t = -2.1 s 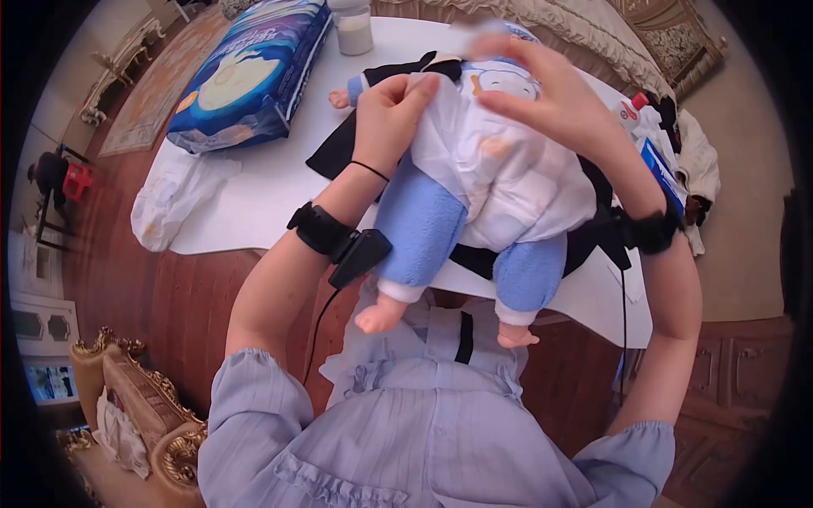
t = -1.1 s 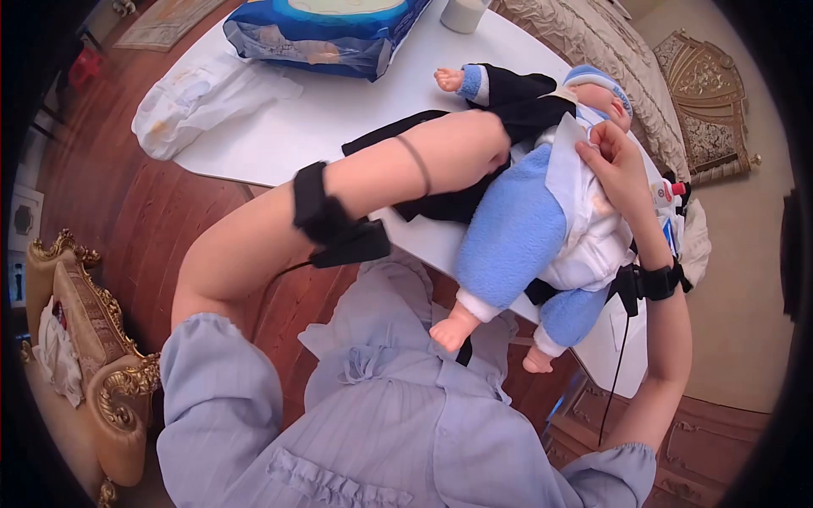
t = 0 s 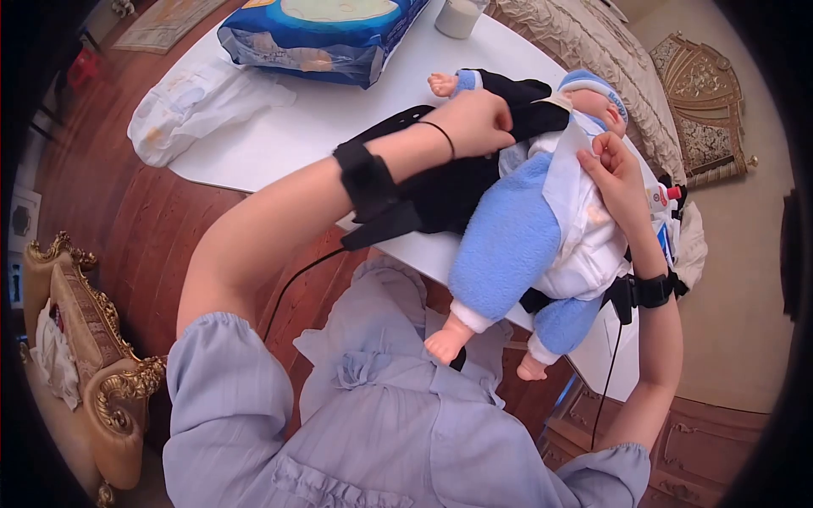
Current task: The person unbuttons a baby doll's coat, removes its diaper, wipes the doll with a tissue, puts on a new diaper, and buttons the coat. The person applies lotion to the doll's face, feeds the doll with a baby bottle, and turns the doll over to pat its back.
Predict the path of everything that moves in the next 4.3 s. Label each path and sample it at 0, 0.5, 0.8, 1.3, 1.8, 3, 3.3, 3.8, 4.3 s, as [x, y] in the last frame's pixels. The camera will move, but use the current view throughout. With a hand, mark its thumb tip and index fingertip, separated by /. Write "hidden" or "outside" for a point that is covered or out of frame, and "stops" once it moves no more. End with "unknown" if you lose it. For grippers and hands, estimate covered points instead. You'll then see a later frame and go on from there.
black buttoned doll coat: [457, 178] [435, 136] [467, 176] [431, 145] stops
left hand: [507, 139]/[503, 134] [523, 142]/[513, 129] [527, 149]/[501, 148] [526, 142]/[510, 137] [546, 149]/[533, 155] [531, 130]/[521, 133] [550, 132]/[538, 134] [584, 147]/[569, 138] [580, 195]/[584, 178]
right hand: [580, 154]/[594, 157] [578, 155]/[594, 161] [579, 156]/[595, 162] [584, 155]/[602, 163] [582, 155]/[596, 163] [578, 146]/[581, 145] [568, 145]/[579, 149] [563, 145]/[572, 147] [572, 137]/[573, 144]

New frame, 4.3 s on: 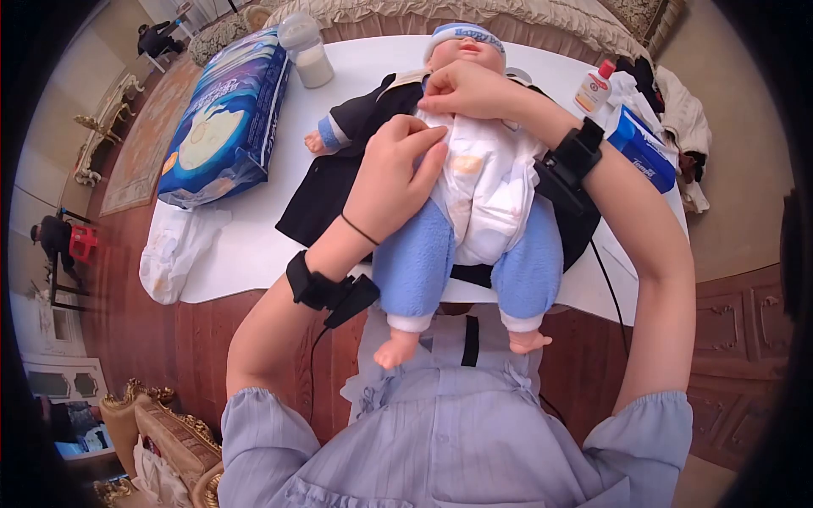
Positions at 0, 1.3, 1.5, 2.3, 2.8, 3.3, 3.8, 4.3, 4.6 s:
white diaper with orange print: [483, 180] [484, 172] [484, 169] [483, 165] [456, 160] [460, 158] [473, 159] [482, 166] [479, 181]
left hand: [442, 156]/[443, 136] [507, 108]/[490, 106] [533, 101]/[514, 93] [513, 100]/[508, 104] [489, 84]/[491, 97] [484, 85]/[492, 92] [495, 93]/[498, 98] [514, 107]/[504, 115] [548, 144]/[529, 128]
right hand: [422, 105]/[437, 108] [547, 137]/[541, 149] [535, 134]/[534, 145] [540, 155]/[525, 157] [531, 163]/[525, 165] [542, 172]/[542, 175] [533, 160]/[538, 158] [547, 149]/[551, 151] [550, 141]/[546, 157]

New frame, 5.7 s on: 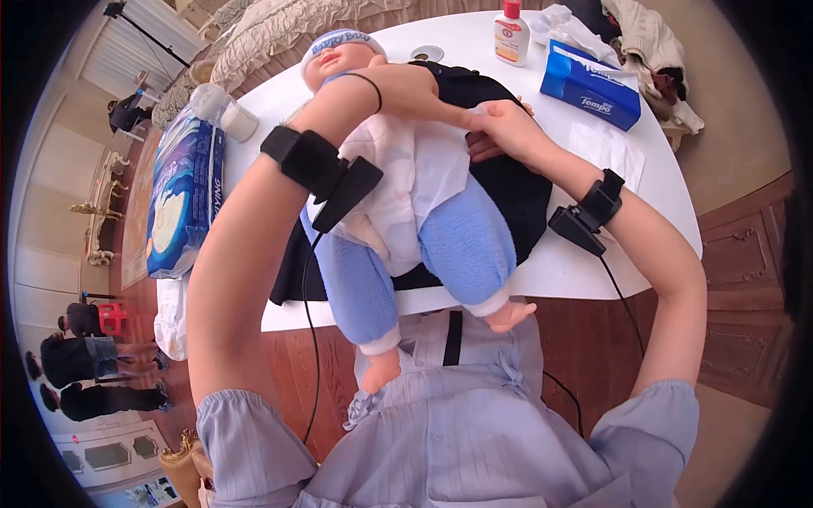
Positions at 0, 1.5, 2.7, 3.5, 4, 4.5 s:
white diaper with orange print: [400, 184] [400, 185] [377, 187] [352, 192] [377, 175] [377, 175]
black buttoned doll coat: [514, 197] [514, 197] [514, 197] [278, 228] [271, 227] [325, 181]
left hand: [455, 123]/[414, 119] [408, 114]/[412, 106] [274, 137]/[278, 124] [259, 191]/[252, 176] [232, 190]/[235, 200] [363, 271]/[358, 246]
right hand: [464, 119]/[464, 130] [399, 112]/[415, 114] [380, 142]/[375, 131] [357, 222]/[318, 162] [338, 249]/[296, 196] [340, 250]/[300, 182]

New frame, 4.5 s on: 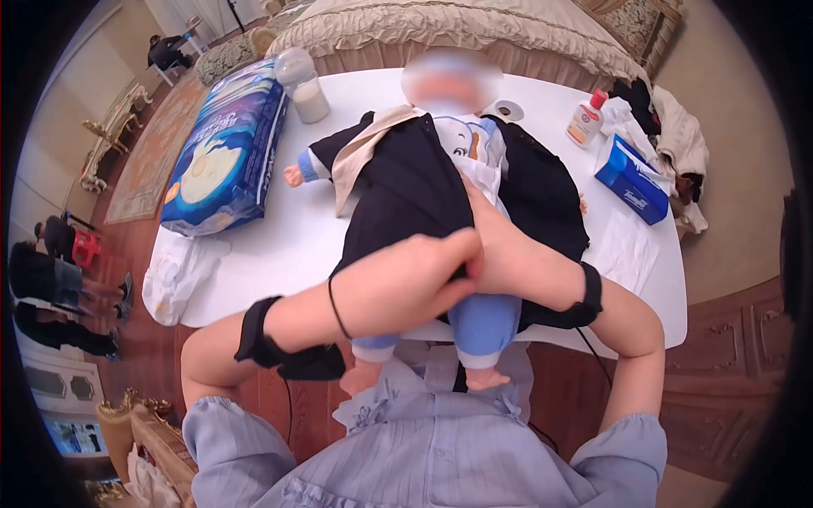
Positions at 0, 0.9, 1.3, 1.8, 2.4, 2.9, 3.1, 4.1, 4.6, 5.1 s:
black buttoned doll coat: [413, 197] [430, 219] [433, 216] [441, 218] [455, 224] stops
left hand: [469, 294]/[472, 272] [407, 343]/[422, 325] [412, 312]/[406, 278] [381, 335]/[392, 290] [400, 113]/[397, 110] [421, 113]/[410, 127] [431, 98]/[422, 114] [442, 118]/[439, 120] [440, 113]/[437, 110] [442, 116]/[442, 114]
right hand: [437, 269]/[420, 193] [552, 215]/[556, 208] [526, 173]/[522, 154] [459, 354]/[424, 317] [485, 113]/[492, 113] [466, 126]/[481, 131] [462, 127]/[476, 132] [469, 125]/[475, 133] [448, 118]/[454, 123] [453, 109]/[459, 117]

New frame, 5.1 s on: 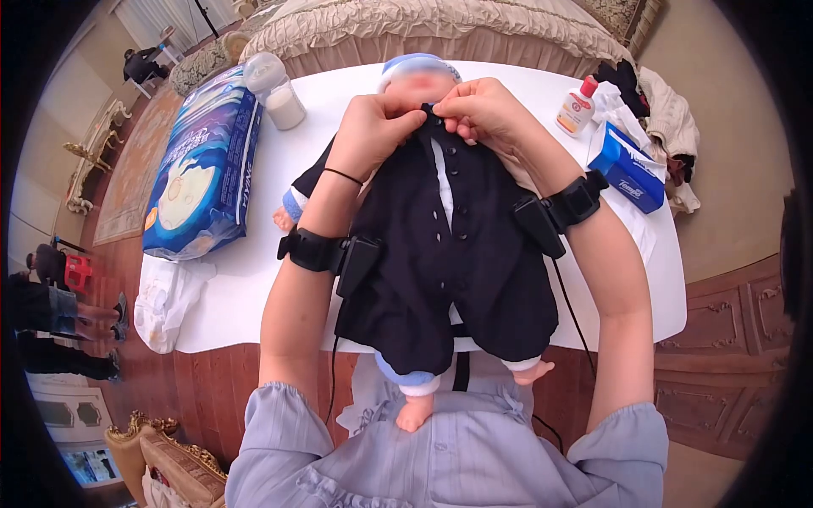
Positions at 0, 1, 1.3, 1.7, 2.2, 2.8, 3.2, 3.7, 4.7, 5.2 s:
left hand: [425, 116]/[424, 113] [426, 117]/[420, 115] [424, 110]/[423, 111] [423, 114]/[419, 109] [421, 115]/[422, 106] [424, 118]/[429, 102] [423, 121]/[421, 110] [454, 133]/[424, 130] [415, 123]/[419, 123] [417, 127]/[423, 122]
right hand: [435, 108]/[443, 116] [433, 109]/[435, 120] [435, 110]/[433, 116] [433, 107]/[433, 116] [434, 108]/[432, 113] [431, 109]/[431, 118] [437, 112]/[441, 121] [457, 129]/[455, 129] [431, 134]/[441, 136] [437, 125]/[448, 132]

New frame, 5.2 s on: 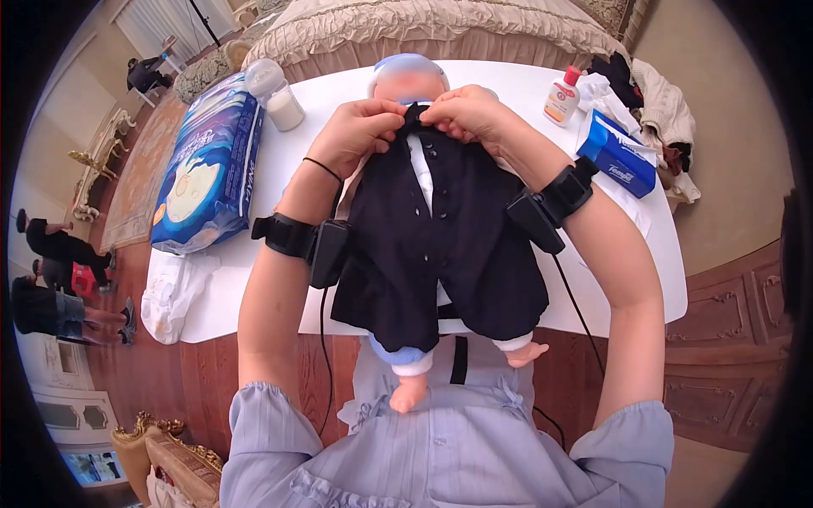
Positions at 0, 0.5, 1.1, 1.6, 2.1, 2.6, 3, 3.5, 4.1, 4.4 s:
left hand: [401, 119]/[408, 115] [413, 121]/[412, 120] [417, 125]/[410, 118] [430, 126]/[402, 129] [400, 145]/[399, 146] [410, 145]/[409, 144] [409, 142]/[409, 145] [411, 141]/[416, 138] [421, 149]/[414, 136] [424, 156]/[417, 140]
right hand: [420, 116]/[430, 122] [424, 117]/[425, 124] [423, 122]/[423, 129] [431, 119]/[426, 123] [423, 149]/[431, 147] [426, 156]/[440, 154] [422, 145]/[432, 153] [421, 141]/[429, 149] [427, 136]/[428, 146] [425, 144]/[429, 153]

